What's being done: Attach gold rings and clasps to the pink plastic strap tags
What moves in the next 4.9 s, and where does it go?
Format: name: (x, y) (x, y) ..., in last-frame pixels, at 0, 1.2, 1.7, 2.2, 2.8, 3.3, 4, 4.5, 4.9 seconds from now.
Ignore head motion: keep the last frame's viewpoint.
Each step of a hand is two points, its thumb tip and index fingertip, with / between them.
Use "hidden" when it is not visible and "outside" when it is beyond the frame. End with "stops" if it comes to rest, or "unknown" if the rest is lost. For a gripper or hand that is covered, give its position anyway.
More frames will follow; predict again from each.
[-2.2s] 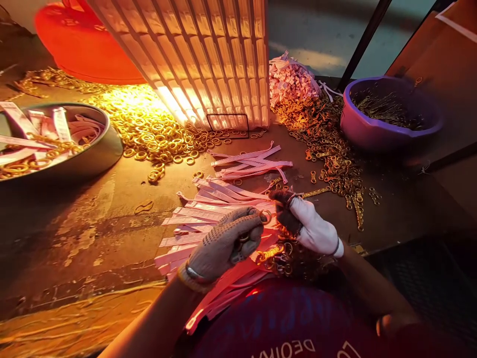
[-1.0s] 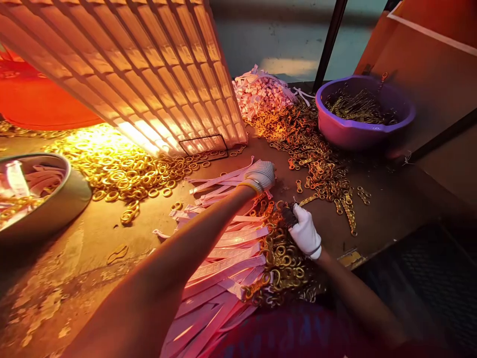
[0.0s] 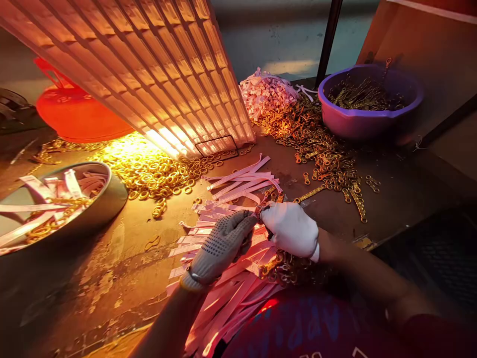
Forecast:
handful of gold rings: hidden hidden (237, 243) (244, 250) (232, 262) (227, 262) (221, 262) hidden hidden
pink strap tag: (268, 183) (245, 205) hidden hidden hidden hidden hidden hidden hidden
gold ring: hidden hidden hidden (252, 219) (251, 235) (231, 224) (237, 232) (238, 227) (239, 228)
gold clasp: hidden hidden (293, 182) (259, 212) (253, 224) (248, 205) (243, 228) (243, 225) (247, 225)
right hand: (271, 223)/(266, 221) (292, 206)/(294, 204) (301, 186)/(297, 183) (267, 231)/(244, 218) (252, 225)/(243, 211) (251, 215)/(252, 206) (260, 240)/(230, 215) (254, 230)/(235, 218) (251, 240)/(253, 234)

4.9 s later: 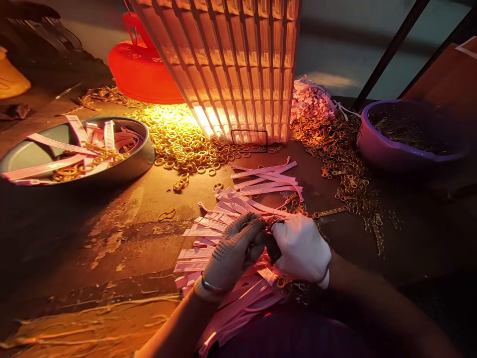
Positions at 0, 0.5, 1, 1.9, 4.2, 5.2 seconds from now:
gold ring: (267, 229) (259, 225) (251, 228) (281, 225) hidden hidden
gold clasp: (272, 228) (267, 222) (260, 220) (289, 220) hidden hidden
gold clasp: hidden hidden hidden hidden (350, 179) (288, 222)
left hand: (265, 220)/(256, 239) (232, 197)/(234, 198) (228, 204)/(238, 199) unknown
right hand: (273, 244)/(276, 239) (262, 230)/(270, 236) (257, 231)/(254, 233) (289, 233)/(278, 219) (351, 182)/(351, 180) (295, 237)/(285, 224)

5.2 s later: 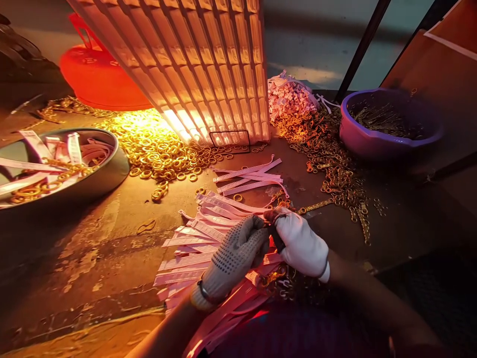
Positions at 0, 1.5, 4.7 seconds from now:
pink strap tag: (253, 184) (224, 247) hidden
gold clasp: (270, 221) (245, 292) hidden
left hand: (269, 227)/(264, 243) (211, 195)/(221, 189) (221, 229)/(229, 224)
right hand: (278, 236)/(267, 223) (255, 314)/(257, 297) (325, 181)/(319, 177)

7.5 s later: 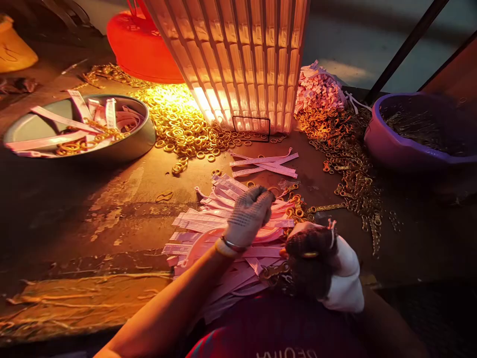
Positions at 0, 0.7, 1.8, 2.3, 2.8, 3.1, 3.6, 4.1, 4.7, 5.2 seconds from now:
handful of gold rings: hidden hidden (254, 225) hidden hidden hidden hidden hidden hidden (220, 202)
pink strap tag: (273, 169) (273, 169) (273, 169) (276, 170) (278, 163) (269, 173) (265, 194) (262, 192) (253, 196) hidden
gold ring: (273, 192) (284, 207) (276, 204) (274, 224) (281, 216) (285, 195) (271, 214) (276, 214) hidden hidden
gold clasp: (289, 249) (290, 208) (282, 204) (282, 223) (288, 215) (292, 192) (277, 212) hidden hidden hidden
left hand: (279, 202)/(268, 214) (279, 211)/(270, 224) (278, 204)/(266, 214) (296, 149)/(290, 149) (292, 153)/(286, 155) (278, 185)/(271, 196) (276, 221)/(265, 236) (275, 227)/(266, 243) (262, 227)/(260, 229) (220, 192)/(237, 192)
right hand: (287, 245)/(281, 236) (291, 220)/(282, 198) (275, 224)/(281, 219) (278, 234)/(282, 238) (286, 223)/(285, 226) (291, 205)/(287, 207) (280, 220)/(275, 219) (283, 233)/(280, 225) (265, 232)/(268, 224) (358, 203)/(355, 199)

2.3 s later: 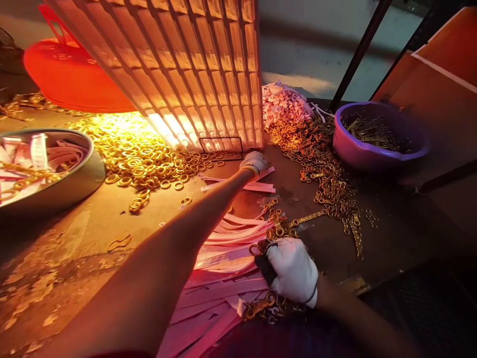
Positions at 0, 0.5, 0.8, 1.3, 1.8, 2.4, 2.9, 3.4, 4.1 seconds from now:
handful of gold rings: hidden hidden hidden hidden hidden hidden (190, 238) (228, 274) hidden
pink strap tag: (255, 186) (255, 180) (243, 198) (242, 221) (239, 220) (231, 226) hidden hidden hidden
gold ring: (255, 250) (261, 240) (262, 217) (251, 238) (256, 238) hidden hidden hidden hidden
gold clasp: (263, 247) (268, 236) (269, 212) (257, 235) hidden hidden hidden hidden hidden
gold ring: hidden hidden hidden hidden hidden hidden hidden (240, 237) (250, 251)
gold clasp: hidden hidden hidden hidden hidden hidden hidden (353, 206) (259, 244)
left hand: (272, 163)/(266, 163) (267, 168)/(262, 171) (251, 209)/(246, 221) (254, 249)/(244, 267) (254, 255)/(247, 274) (239, 259)/(238, 261) (188, 226)/(208, 223) (247, 241)/(251, 239) (254, 267)/(252, 282)
right hand: (260, 261)/(265, 263) (267, 247)/(267, 250) (270, 226)/(266, 229) (261, 244)/(256, 243) (266, 257)/(262, 249) (246, 261)/(249, 251) (337, 208)/(334, 205) (348, 204)/(349, 204) (269, 267)/(257, 258)

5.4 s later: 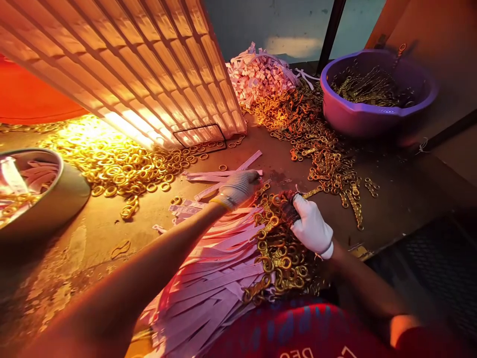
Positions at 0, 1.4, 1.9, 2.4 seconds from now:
gold ring: (279, 201) (248, 233) hidden hidden
gold clasp: (287, 201) (256, 228) hidden hidden
right hand: (289, 212)/(278, 202) (258, 250)/(254, 242) (282, 221)/(284, 210) (327, 171)/(332, 164)

